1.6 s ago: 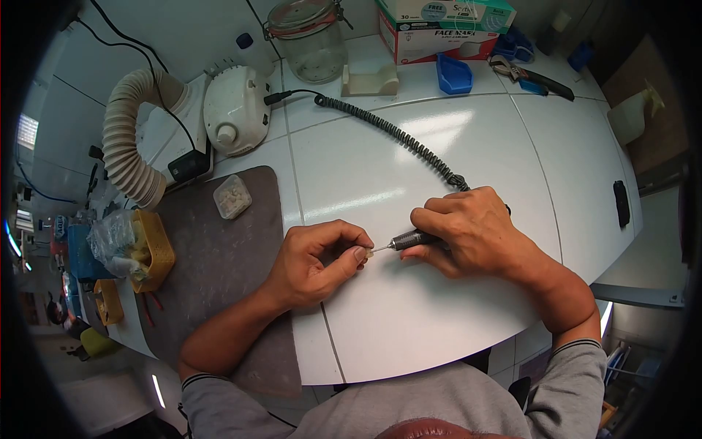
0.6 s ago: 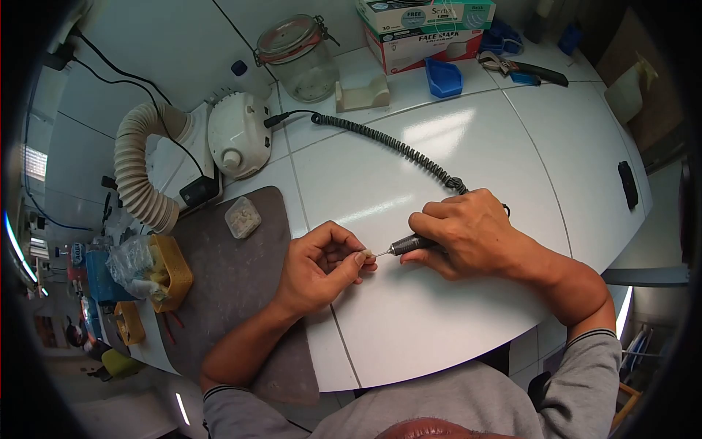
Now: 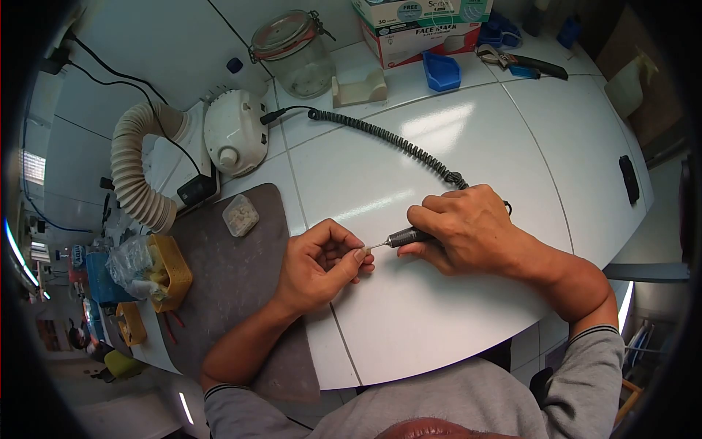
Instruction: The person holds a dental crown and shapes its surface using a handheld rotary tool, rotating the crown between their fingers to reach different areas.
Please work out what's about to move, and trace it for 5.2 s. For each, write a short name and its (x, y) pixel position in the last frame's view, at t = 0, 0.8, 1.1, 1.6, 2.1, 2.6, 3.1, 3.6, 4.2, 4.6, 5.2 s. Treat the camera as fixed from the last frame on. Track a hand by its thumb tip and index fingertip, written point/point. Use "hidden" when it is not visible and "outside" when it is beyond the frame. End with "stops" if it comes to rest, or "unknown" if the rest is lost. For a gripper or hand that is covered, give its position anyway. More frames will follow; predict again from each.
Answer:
small off-white dental crown: (365, 250) (368, 251) (367, 251) (367, 252) (367, 251) (367, 251) (359, 255) (342, 241) (364, 248) stops
dark rotary handpiece with coiled cord: (417, 234) (418, 235) (418, 234) (418, 234) (419, 237) (418, 236) (411, 234) (402, 234) (417, 235) stops
left hand: (359, 253)/(356, 247) (361, 254)/(357, 250) (361, 253)/(357, 250) (361, 253)/(357, 250) (361, 254)/(357, 249) (361, 253)/(357, 249) (355, 250)/(350, 246) (341, 240)/(336, 234) (358, 249)/(355, 246) stops
right hand: (402, 254)/(427, 227) (403, 254)/(428, 228) (402, 255)/(429, 228) (403, 255)/(428, 227) (404, 256)/(428, 228) (402, 256)/(429, 229) (405, 254)/(430, 228) (407, 259)/(429, 242) (401, 254)/(429, 230) stops

